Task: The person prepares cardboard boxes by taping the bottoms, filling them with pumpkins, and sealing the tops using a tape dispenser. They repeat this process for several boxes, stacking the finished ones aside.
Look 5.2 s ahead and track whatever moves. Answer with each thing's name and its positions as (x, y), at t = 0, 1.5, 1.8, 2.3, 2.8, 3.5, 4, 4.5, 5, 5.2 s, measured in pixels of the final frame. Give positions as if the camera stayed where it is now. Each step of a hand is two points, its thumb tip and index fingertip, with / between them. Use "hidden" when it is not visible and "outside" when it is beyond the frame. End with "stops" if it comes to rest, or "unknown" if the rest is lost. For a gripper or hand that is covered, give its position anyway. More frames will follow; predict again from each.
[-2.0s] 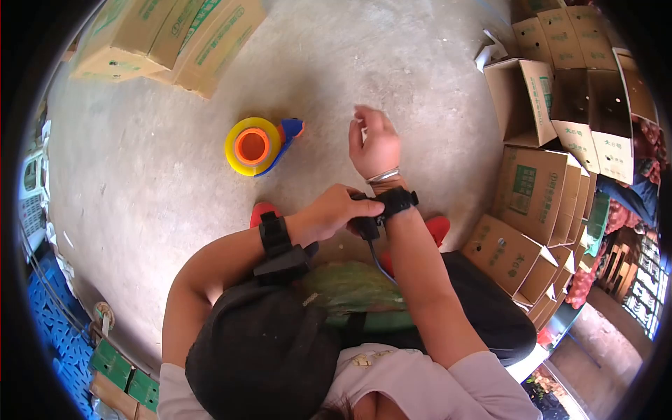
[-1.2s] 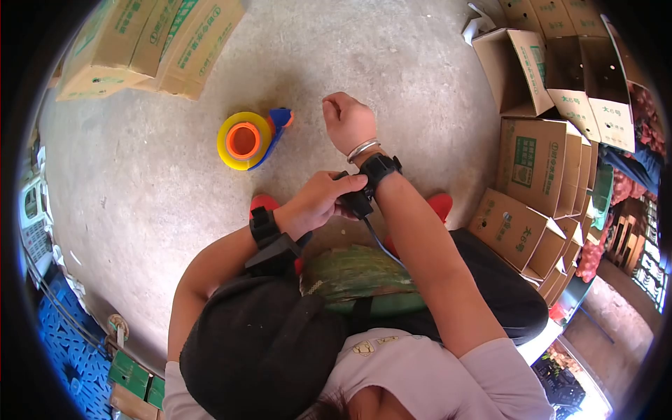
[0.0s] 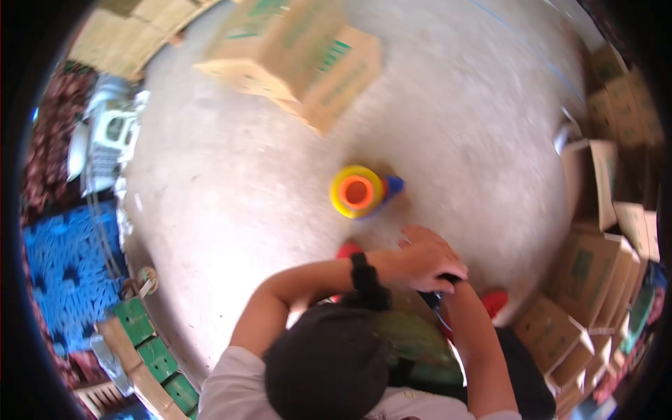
blue and orange tape dispenser: (364, 192) (364, 192) (364, 192) (364, 192) (367, 192) (367, 187) (369, 221) (482, 203) (441, 252) (444, 232)
green-printed cardboard box: (275, 47) (282, 33) (283, 30) (307, 34) stops
green-printed cardboard box: (554, 336) (554, 336) (554, 336) (554, 336) (563, 354) (569, 333) (523, 238) (481, 237) (489, 225) (482, 225)
left hand: (447, 289)/(463, 278) (240, 16)/(218, 36) (250, 17)/(225, 34) (246, 19)/(247, 21) (386, 225)/(388, 203) (372, 200)/(366, 187) (364, 217)/(365, 221) (501, 203)/(488, 187) (457, 263)/(444, 237) (468, 236)/(451, 219)
right hand: (403, 242)/(405, 230) (466, 268)/(469, 263) (447, 247)/(449, 241) (610, 271)/(601, 268) (554, 351)/(557, 346) (551, 295)/(547, 296) (465, 237)/(465, 245) (487, 300)/(526, 256) (494, 237)/(493, 218) (512, 203)/(523, 179)

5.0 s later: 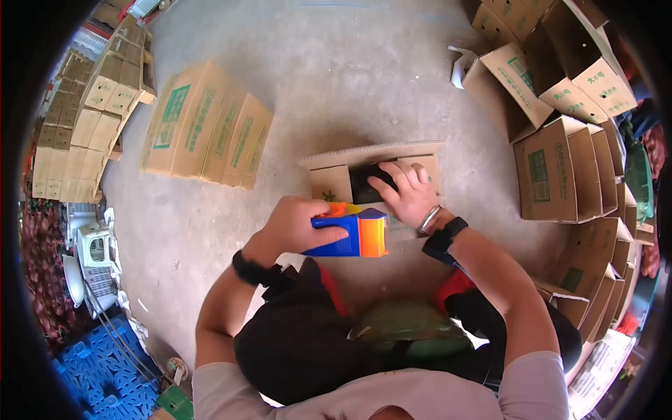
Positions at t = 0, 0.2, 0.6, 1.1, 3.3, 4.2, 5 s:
blue and orange tape dispenser: (346, 232) (341, 215) (358, 191) (382, 198) (331, 224) (355, 263) (344, 228)
green-printed cardboard box: (373, 189) (367, 193) (376, 205) (397, 201) (400, 176) (371, 192) (401, 193)
left hand: (339, 234)/(324, 219) (334, 209)/(322, 203) (360, 181)/(345, 179) (386, 200)/(369, 185) (309, 201)/(324, 206) (353, 249)/(345, 250) (329, 219)/(332, 220)
right hand: (387, 196)/(373, 182) (387, 159)/(388, 134) (396, 185)/(393, 160) (422, 188)/(411, 193) (464, 222)/(462, 216) (363, 236)/(361, 219) (441, 198)/(433, 198)

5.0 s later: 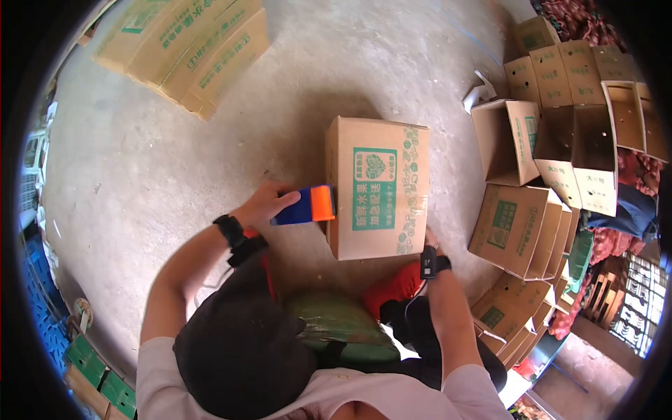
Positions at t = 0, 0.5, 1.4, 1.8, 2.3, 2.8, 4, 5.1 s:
blue and orange tape dispenser: (304, 206) (302, 160) (361, 243) (270, 151) (236, 150) hidden hidden (361, 238)
green-printed cardboard box: (378, 189) (394, 190) (413, 170) (413, 178) (341, 226) (129, 3) outside outside
green-printed cardboard box: (514, 231) (514, 231) (514, 231) (514, 231) (514, 231) (514, 231) hidden (386, 192)
left hand: (297, 193)/(296, 193) (291, 112)/(305, 131) (378, 217)/(382, 227) (319, 173)/(314, 158) (278, 214)/(264, 180) unknown
right hand: (416, 210)/(404, 205) (454, 213)/(458, 207) (470, 180)/(465, 204) (459, 204)/(476, 180) (419, 225)/(392, 212) unknown

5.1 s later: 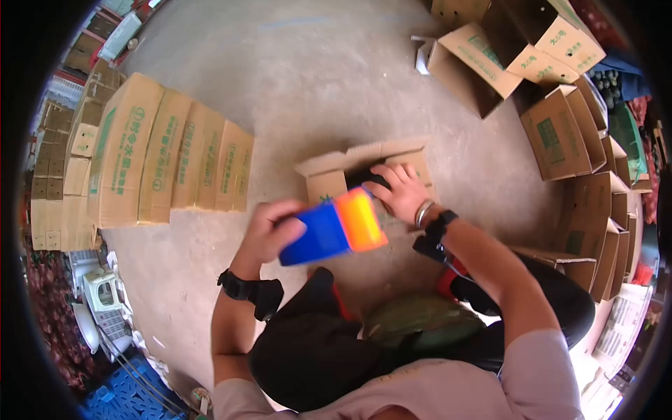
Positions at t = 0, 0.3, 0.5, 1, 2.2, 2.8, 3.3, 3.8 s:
blue and orange tape dispenser: (334, 228) (354, 249) (331, 199) (365, 211) (297, 219) (315, 207) (316, 232) (348, 267)
green-printed cardboard box: (368, 189) (370, 199) (381, 204) (390, 200) (387, 201) (348, 214) (381, 177) (352, 173)
left hand: (317, 224)/(319, 217) (338, 238)/(336, 232) (313, 193)/(318, 197) (350, 196)/(347, 198) (292, 220)/(287, 217) (304, 182)/(308, 192) (296, 213)/(308, 214) (332, 240)/(346, 244)
right hand: (379, 193)/(372, 178) (374, 170)/(370, 146) (382, 190)/(376, 165) (400, 195)/(389, 196) (434, 196)/(416, 202) (338, 251)/(323, 246) (424, 209)/(423, 197) (316, 198)/(311, 180)

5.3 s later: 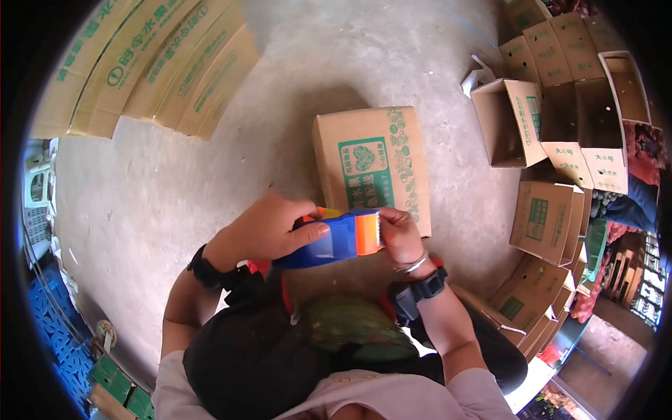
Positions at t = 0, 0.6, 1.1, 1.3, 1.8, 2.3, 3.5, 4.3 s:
blue and orange tape dispenser: (331, 237) (299, 199) (292, 180) (291, 176) (331, 265) (321, 233) hidden hidden
green-printed cardboard box: (373, 173) (373, 181) (375, 214) (376, 216) (416, 165) (418, 169) hidden hidden
left hand: (324, 230)/(312, 222) (287, 185)/(292, 193) (277, 148)/(293, 157) (272, 149)/(287, 164) (328, 235)/(338, 244) (335, 213)/(333, 208) unknown
right hand: (379, 212)/(369, 212) (407, 200)/(389, 198) (437, 222)/(431, 194) (370, 229)/(330, 187) (463, 155)/(470, 169) (457, 170)/(480, 167) unknown

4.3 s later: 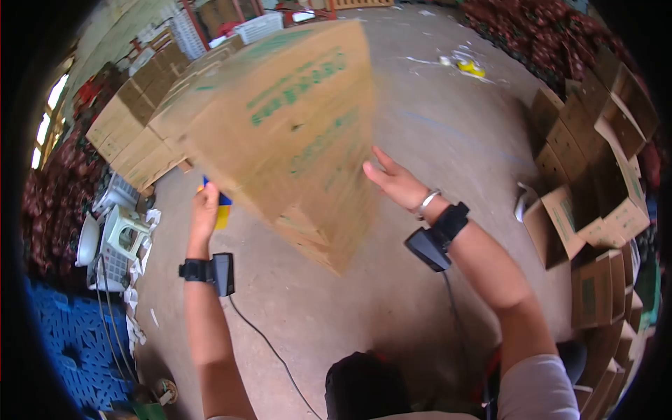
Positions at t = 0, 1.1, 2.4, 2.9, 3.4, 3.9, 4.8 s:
blue and orange tape dispenser: (217, 203) hidden (567, 347) (559, 345) (566, 283) (546, 297) (548, 311)
green-printed cardboard box: (273, 115) hidden (314, 123) stops
green-printed cardboard box: hidden (574, 381) (556, 315) (552, 327) (537, 310) (535, 315) (552, 310)
right hand: (370, 168)/(378, 150) (560, 357)/(558, 356) (562, 322)/(570, 305) (566, 325)/(575, 311) (557, 299)/(563, 296) (553, 305)/(556, 301) (557, 308)/(551, 309)

